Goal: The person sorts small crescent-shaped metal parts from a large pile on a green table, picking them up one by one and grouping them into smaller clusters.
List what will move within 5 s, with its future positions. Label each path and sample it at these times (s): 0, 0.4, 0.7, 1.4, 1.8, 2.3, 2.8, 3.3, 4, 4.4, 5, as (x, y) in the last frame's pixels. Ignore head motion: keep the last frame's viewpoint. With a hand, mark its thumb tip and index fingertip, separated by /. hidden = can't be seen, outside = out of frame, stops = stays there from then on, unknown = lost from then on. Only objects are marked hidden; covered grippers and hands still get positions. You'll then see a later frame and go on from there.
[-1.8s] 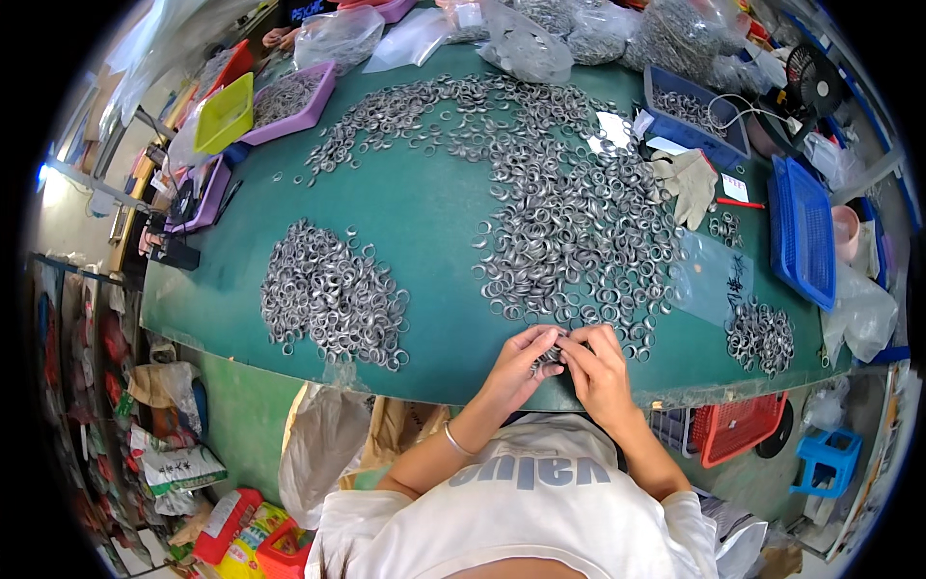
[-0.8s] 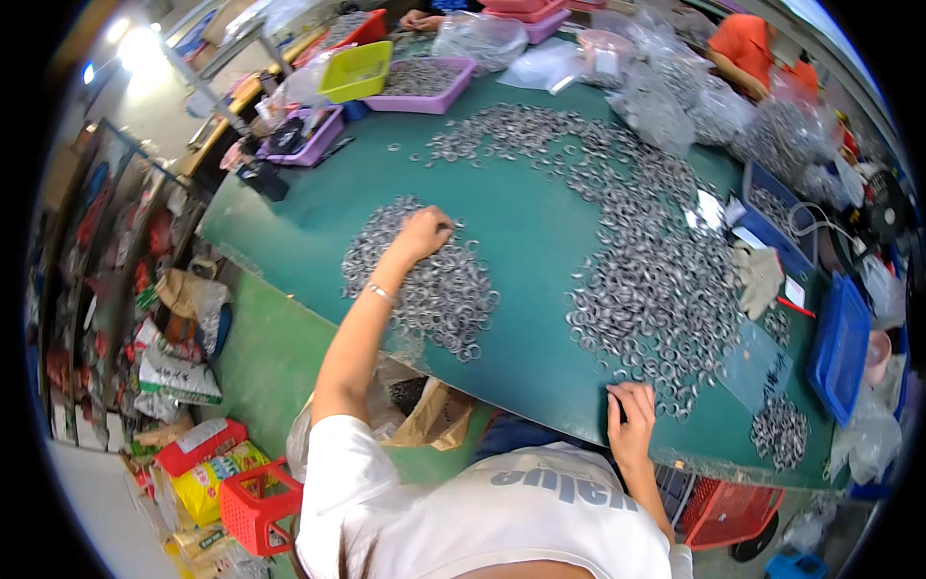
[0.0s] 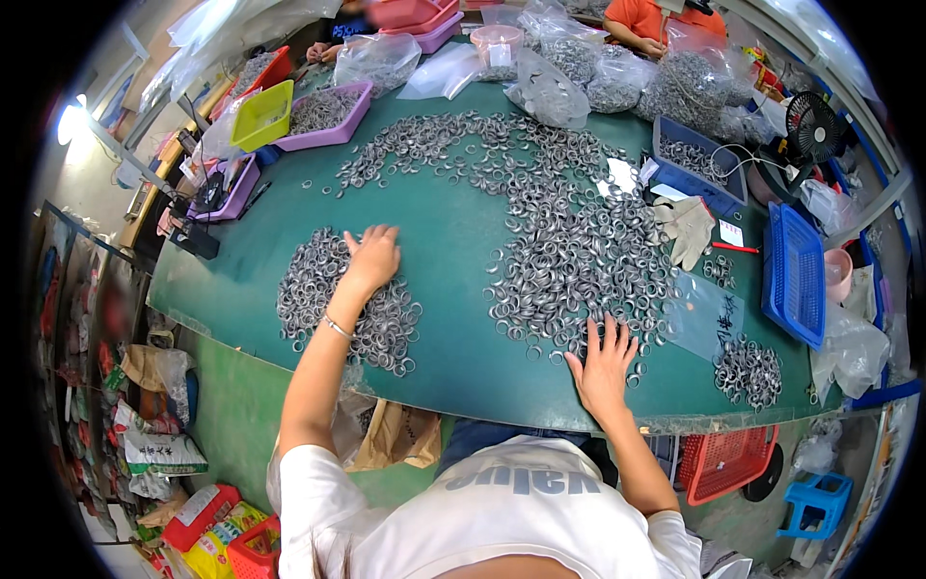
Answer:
heap of metal rings: (541, 179) (541, 179) (541, 179) (538, 163) (545, 166) (551, 196) (576, 263) (579, 315) (591, 344) hidden hidden
left hand: (395, 251)/(396, 231) (519, 194)/(508, 167) (551, 218)/(540, 194) (509, 156)/(491, 137) (528, 152)/(522, 139) (561, 200)/(547, 179) (583, 274)/(581, 237) (571, 325)/(583, 298) (552, 360)/(575, 350) (576, 389)/(591, 383) (561, 382)/(577, 372)
right hand: (568, 357)/(593, 323) (567, 359)/(592, 324) (589, 328)/(604, 294) (557, 148)/(575, 137) (554, 155)/(567, 145) (549, 176)/(553, 181) (583, 234)/(579, 241) (586, 295)/(580, 283) (613, 343)/(613, 334) (582, 395)/(578, 384) (609, 353)/(603, 358)

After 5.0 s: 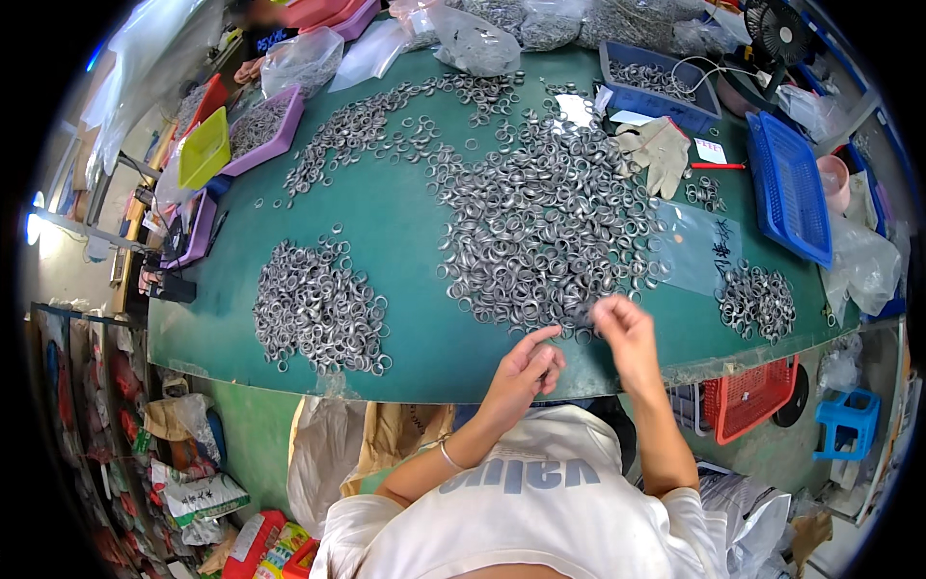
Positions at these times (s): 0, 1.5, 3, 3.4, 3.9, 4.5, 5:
left hand: (547, 349)/(564, 335) (565, 356)/(573, 344) (548, 347)/(561, 341) (562, 363)/(571, 349) (559, 357)/(568, 345) stops
right hand: (595, 309)/(590, 315) (571, 358)/(567, 360) (578, 331)/(577, 325) (584, 306)/(590, 300) (563, 366)/(560, 355) (584, 330)/(594, 326) (586, 314)/(589, 305)

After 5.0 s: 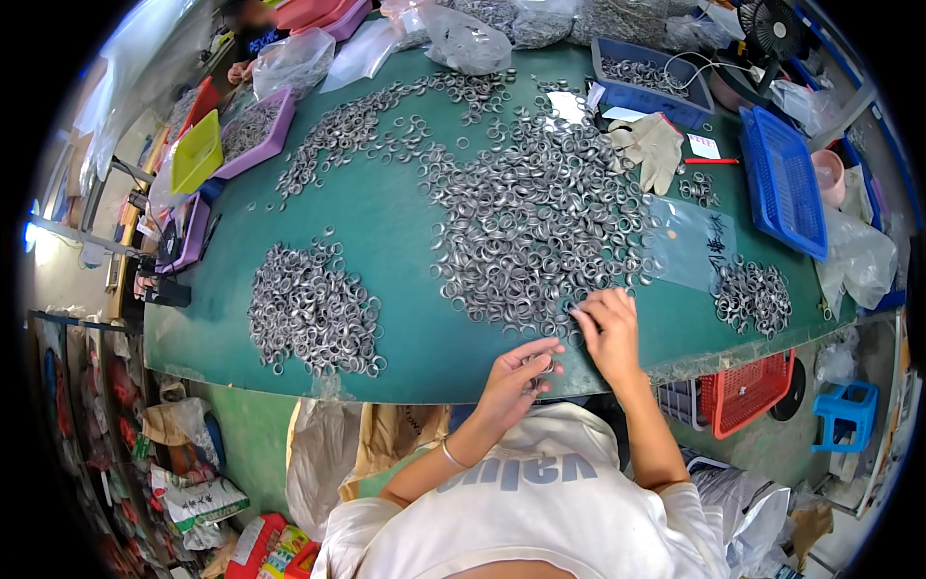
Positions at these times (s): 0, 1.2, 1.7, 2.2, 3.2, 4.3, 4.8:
left hand: (548, 353)/(557, 343) (541, 355)/(551, 348) (530, 355)/(535, 345) (531, 355)/(536, 342) (527, 343)/(545, 340) (542, 344)/(551, 342) (537, 340)/(555, 338)
right hand: (578, 311)/(581, 303) (658, 149)/(648, 151) (544, 321)/(536, 284) (567, 300)/(570, 290) (571, 315)/(567, 327) (581, 291)/(583, 283) (580, 309)/(582, 308)

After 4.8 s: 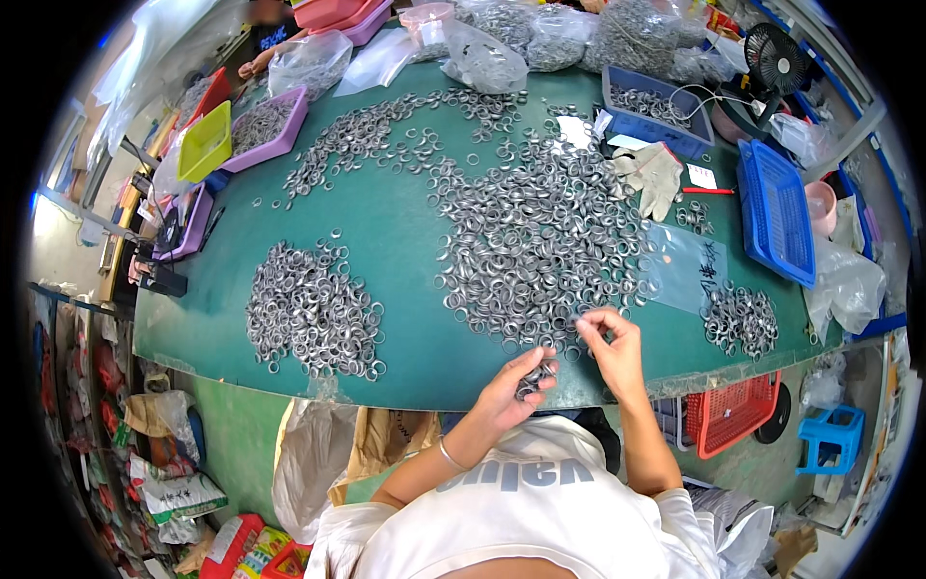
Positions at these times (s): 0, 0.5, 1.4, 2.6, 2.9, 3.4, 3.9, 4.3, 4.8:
left hand: (536, 353)/(553, 353) (547, 358)/(555, 340) (379, 320)/(376, 308) (379, 280)/(372, 262) (417, 295)/(408, 267) (534, 372)/(553, 371) stops
right hand: (578, 325)/(580, 325) (559, 353)/(557, 349) (535, 353)/(535, 317) (553, 331)/(555, 324) (592, 323)/(591, 322) (582, 326)/(586, 324) (562, 359)/(563, 352) (575, 322)/(580, 325) (590, 320)/(592, 312)

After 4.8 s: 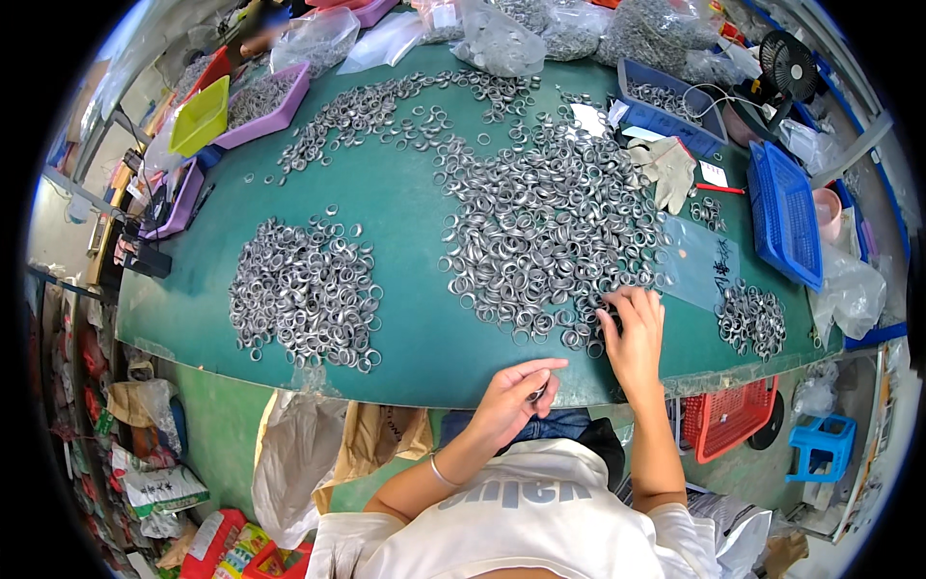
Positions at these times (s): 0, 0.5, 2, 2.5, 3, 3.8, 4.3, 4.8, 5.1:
handful of metal rings: (535, 394) (544, 392) (544, 411) (547, 421) (546, 424) (532, 387) (525, 397) (549, 387) (538, 393)
silver metal ring: hidden hidden (586, 376) (592, 389) (592, 396) hidden hidden hidden hidden
left hand: (544, 372)/(564, 364) (555, 363)/(569, 360) (563, 384)/(579, 373) (569, 390)/(585, 396) (570, 388)/(584, 400) (544, 363)/(560, 354) (538, 376)/(550, 358) (558, 364)/(571, 351) (554, 372)/(571, 364)
right hand: (607, 312)/(609, 304) (569, 373)/(565, 367) (595, 399)/(592, 381) (596, 415)/(597, 393) (597, 424)/(595, 401) (689, 144)/(684, 132) (609, 297)/(619, 278) (579, 360)/(573, 360) (617, 318)/(621, 298)

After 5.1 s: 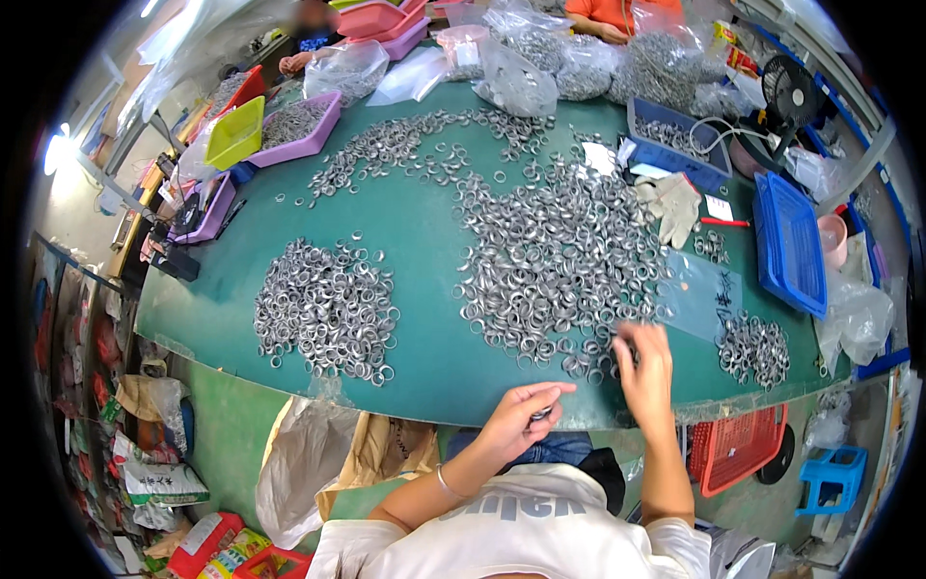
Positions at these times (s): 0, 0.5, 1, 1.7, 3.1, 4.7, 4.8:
right hand: (618, 346)/(622, 327) (600, 335)/(607, 325) (570, 385)/(572, 382) (590, 360)/(589, 357) (577, 396)/(579, 392) (623, 342)/(629, 339) (621, 345)/(626, 342)

